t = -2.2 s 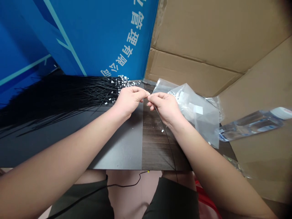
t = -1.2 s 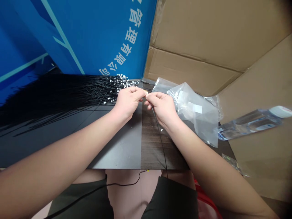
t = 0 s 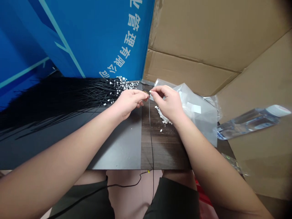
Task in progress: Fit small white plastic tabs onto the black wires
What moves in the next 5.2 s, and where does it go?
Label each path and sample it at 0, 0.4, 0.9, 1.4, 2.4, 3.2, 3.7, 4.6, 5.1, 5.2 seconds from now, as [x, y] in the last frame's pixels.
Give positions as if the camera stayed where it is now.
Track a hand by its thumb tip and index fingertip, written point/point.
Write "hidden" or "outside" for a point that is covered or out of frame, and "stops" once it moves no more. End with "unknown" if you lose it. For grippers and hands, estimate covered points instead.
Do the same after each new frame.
thin black wire: [151, 145] [151, 147] [150, 147] [146, 148] [134, 147] [135, 148] [134, 148] [120, 148] [116, 149] [116, 149]

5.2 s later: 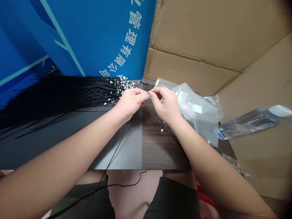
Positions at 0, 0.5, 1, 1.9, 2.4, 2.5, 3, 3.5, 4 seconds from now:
thin black wire: [117, 149] [120, 149] [123, 146] hidden hidden hidden hidden hidden hidden
small white plastic tab: hidden hidden hidden hidden [157, 106] [156, 107] [150, 102] hidden hidden
left hand: [150, 98]/[146, 102] [150, 97]/[145, 102] [152, 97]/[148, 101] [136, 87]/[138, 86] [139, 94]/[141, 96] [139, 93]/[142, 95] [151, 100]/[148, 109] [143, 94]/[142, 98] [144, 98]/[144, 100]
right hand: [152, 94]/[149, 96] [151, 95]/[149, 97] [154, 92]/[152, 95] [158, 106]/[157, 106] [159, 108]/[159, 108] [160, 108]/[158, 109] [151, 105]/[151, 106] [142, 95]/[145, 95] [145, 91]/[145, 91]

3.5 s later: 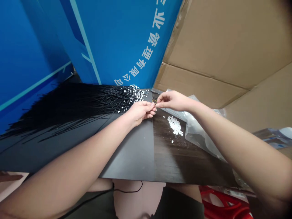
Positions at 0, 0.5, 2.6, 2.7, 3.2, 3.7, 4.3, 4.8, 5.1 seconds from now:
thin black wire: hidden hidden [208, 144] [198, 145] [168, 150] [167, 152] [167, 151] [171, 152] [177, 152]
small white plastic tab: hidden hidden [153, 94] [154, 97] [159, 101] [159, 102] [160, 102] [156, 101] [159, 101]
left hand: [156, 105]/[155, 108] [157, 108]/[157, 110] [154, 96]/[153, 95] [154, 96]/[154, 95] [160, 101]/[160, 100] [162, 101]/[162, 102] [163, 102]/[158, 105] [159, 98]/[155, 100] [162, 100]/[159, 101]
right hand: [156, 106]/[158, 105] [155, 100]/[155, 100] [239, 24]/[223, 42] [173, 77]/[173, 84] [161, 103]/[157, 101] [165, 103]/[159, 103] [162, 105]/[158, 103] [160, 105]/[159, 99] [162, 106]/[158, 101]

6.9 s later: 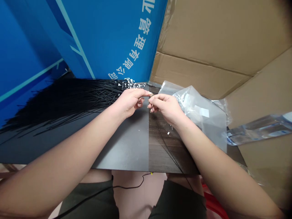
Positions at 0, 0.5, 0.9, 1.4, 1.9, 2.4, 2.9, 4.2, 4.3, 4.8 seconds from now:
thin black wire: [167, 147] [166, 146] [163, 147] [162, 148] [159, 149] [160, 148] [163, 148] stops
left hand: [152, 95]/[148, 96] [152, 95]/[150, 96] [150, 91]/[151, 91] [154, 91]/[155, 92] [155, 94]/[153, 95] [151, 93]/[147, 94] [149, 97]/[147, 95] [151, 96]/[151, 96] stops

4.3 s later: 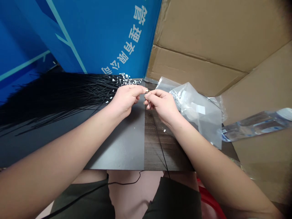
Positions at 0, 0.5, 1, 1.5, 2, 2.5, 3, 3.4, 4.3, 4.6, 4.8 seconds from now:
thin black wire: [161, 146] [161, 145] [158, 146] [160, 161] [160, 161] [162, 162] [168, 160] [169, 141] [169, 143] [169, 146] [169, 147]
small white plastic tab: [147, 91] [146, 91] [147, 91] [147, 91] [144, 92] [140, 91] [141, 90] [140, 89] [147, 97] [147, 96] [146, 94]
left hand: [146, 92]/[147, 93] [146, 91]/[145, 92] [148, 93]/[145, 95] [150, 89]/[148, 93] [146, 92]/[143, 95] [141, 90]/[139, 94] [142, 90]/[140, 95] [142, 90]/[139, 94] [149, 96]/[146, 98] [149, 94]/[145, 98] [146, 94]/[144, 94]
right hand: [145, 96]/[146, 98] [146, 93]/[147, 95] [148, 93]/[145, 94] [150, 93]/[147, 95] [148, 97]/[148, 98] [145, 113]/[148, 116] [144, 113]/[146, 115] [146, 114]/[146, 115] [147, 100]/[149, 103] [146, 98]/[147, 104] [147, 99]/[146, 102]

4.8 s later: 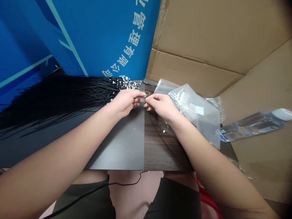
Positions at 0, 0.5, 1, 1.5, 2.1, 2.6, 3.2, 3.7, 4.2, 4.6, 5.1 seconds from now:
thin black wire: [167, 147] [165, 146] [162, 147] [161, 147] [163, 146] [160, 147] [158, 147] [161, 148] [154, 148] [152, 149] [151, 149]

